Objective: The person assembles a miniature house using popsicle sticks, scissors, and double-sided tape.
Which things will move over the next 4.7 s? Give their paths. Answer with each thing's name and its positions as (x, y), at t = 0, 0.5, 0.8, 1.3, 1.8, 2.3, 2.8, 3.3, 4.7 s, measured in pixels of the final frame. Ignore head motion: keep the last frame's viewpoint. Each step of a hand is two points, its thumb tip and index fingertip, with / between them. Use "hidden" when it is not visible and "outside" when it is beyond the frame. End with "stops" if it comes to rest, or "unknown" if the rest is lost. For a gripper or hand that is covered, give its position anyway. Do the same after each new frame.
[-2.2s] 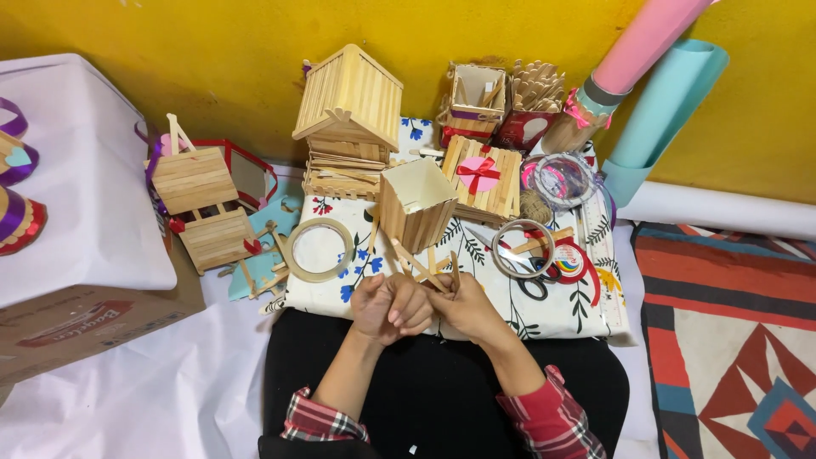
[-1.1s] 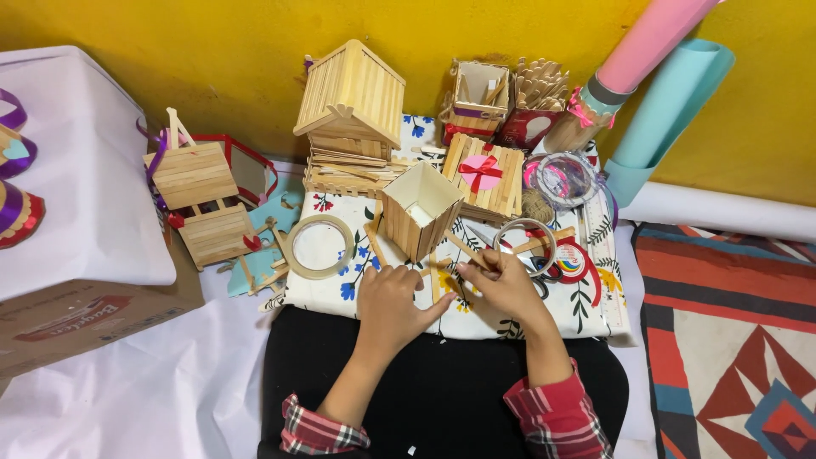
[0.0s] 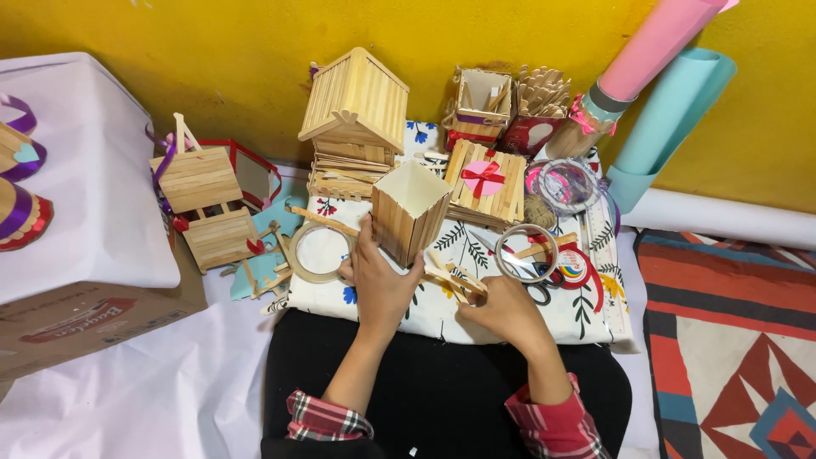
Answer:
three-sided popsicle stick frame: (453, 282) (525, 255) (487, 262) (487, 273) (478, 279) (477, 279) (482, 281) (494, 275) (487, 260)
left hand: (421, 253)/(369, 214) (429, 267)/(419, 245) (468, 289)/(463, 278) (454, 277)/(456, 267) (454, 277)/(452, 265) (456, 280)/(451, 269) (453, 283)/(445, 258) (453, 283)/(443, 253) (458, 281)/(459, 273)
right hand: (458, 310)/(478, 310) (497, 272)/(502, 273) (462, 271)/(467, 272) (509, 275)/(506, 292) (496, 284)/(488, 289) (498, 289)/(493, 287) (507, 297)/(506, 280) (537, 271)/(544, 246) (478, 268)/(482, 273)

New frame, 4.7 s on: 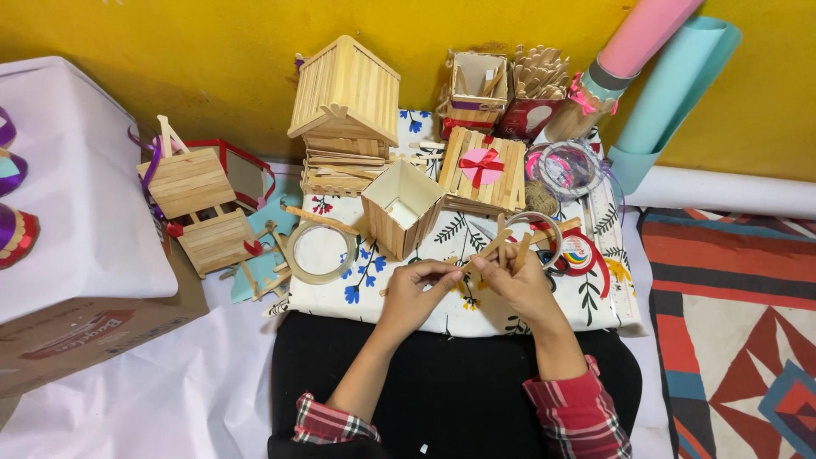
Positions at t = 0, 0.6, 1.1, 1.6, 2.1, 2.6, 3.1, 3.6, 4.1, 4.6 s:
three-sided popsicle stick frame: (488, 252) (487, 252) (487, 275) (483, 274) (478, 270) (477, 271) (474, 268) (474, 271) (471, 270) (478, 267)
left hand: (459, 277)/(460, 268) (462, 287)/(461, 276) (457, 279)/(452, 277) (458, 276)/(453, 269) (447, 264)/(445, 262) (450, 268)/(447, 263) (444, 265)/(443, 263) (446, 268)/(443, 266) (447, 264)/(444, 262) (461, 278)/(452, 257)
right hand: (479, 262)/(484, 266) (497, 245)/(489, 247) (498, 284)/(498, 276) (494, 281)/(491, 275) (490, 277)/(485, 271) (488, 277)/(484, 273) (489, 275)/(485, 271) (485, 276)/(481, 272) (485, 276)/(480, 272) (490, 274)/(487, 270)

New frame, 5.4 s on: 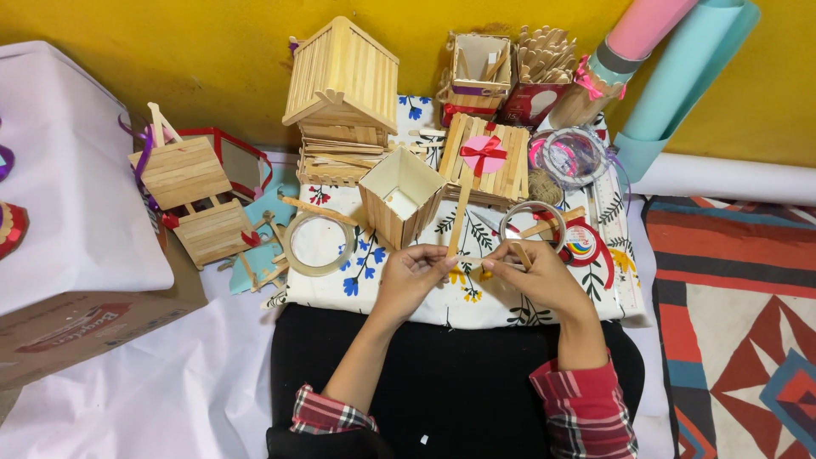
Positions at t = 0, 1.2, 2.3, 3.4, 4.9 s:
three-sided popsicle stick frame: (479, 260) (489, 244) (510, 209) (509, 207) (456, 227)
right hand: (488, 268)/(487, 267) (562, 220)/(524, 240) (558, 209)/(555, 209) (559, 209)/(554, 201) (476, 266)/(482, 267)

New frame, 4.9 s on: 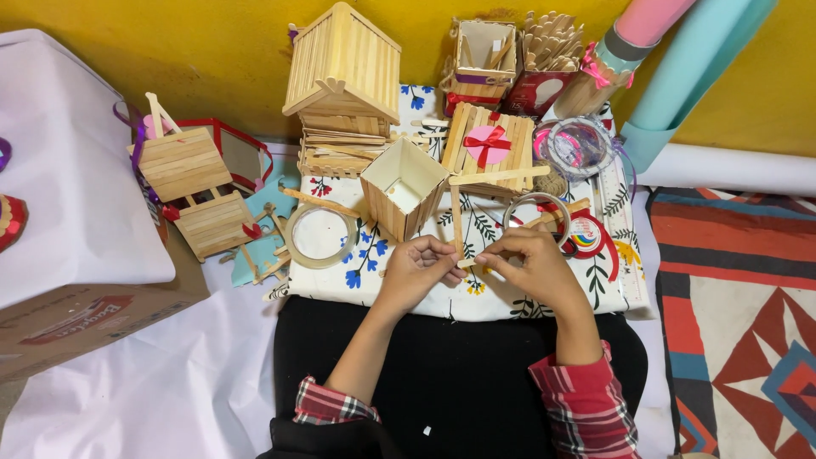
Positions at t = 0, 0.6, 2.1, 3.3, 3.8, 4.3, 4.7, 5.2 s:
three-sided popsicle stick frame: (459, 219) (464, 222) (492, 223) (489, 224) (491, 228) stops
left hand: (457, 257)/(457, 252) (459, 260)/(455, 247) (448, 240)/(450, 239) stops
right hand: (479, 259)/(485, 260) (484, 260)/(487, 260) (532, 222)/(519, 220) (531, 220)/(523, 222) (533, 221)/(528, 225) (528, 226)/(521, 229) (526, 227)/(518, 232) (531, 224)/(528, 229)

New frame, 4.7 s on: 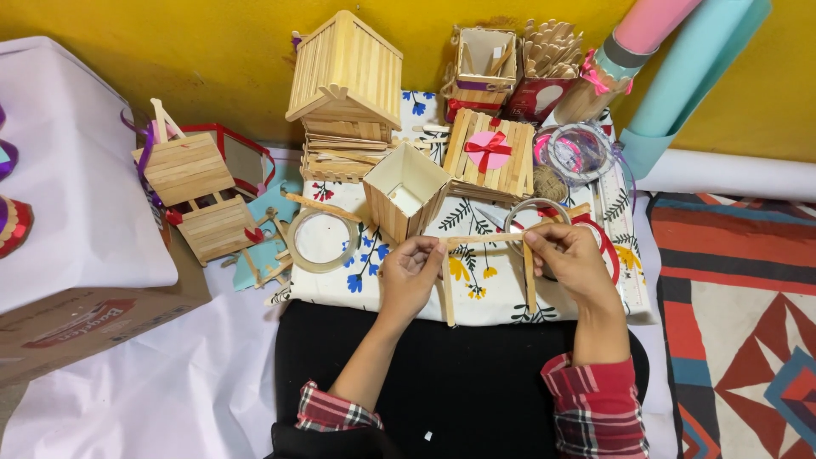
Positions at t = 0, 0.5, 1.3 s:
right hand: (526, 232)/(519, 237) (532, 230)/(529, 235) (529, 228)/(527, 222)

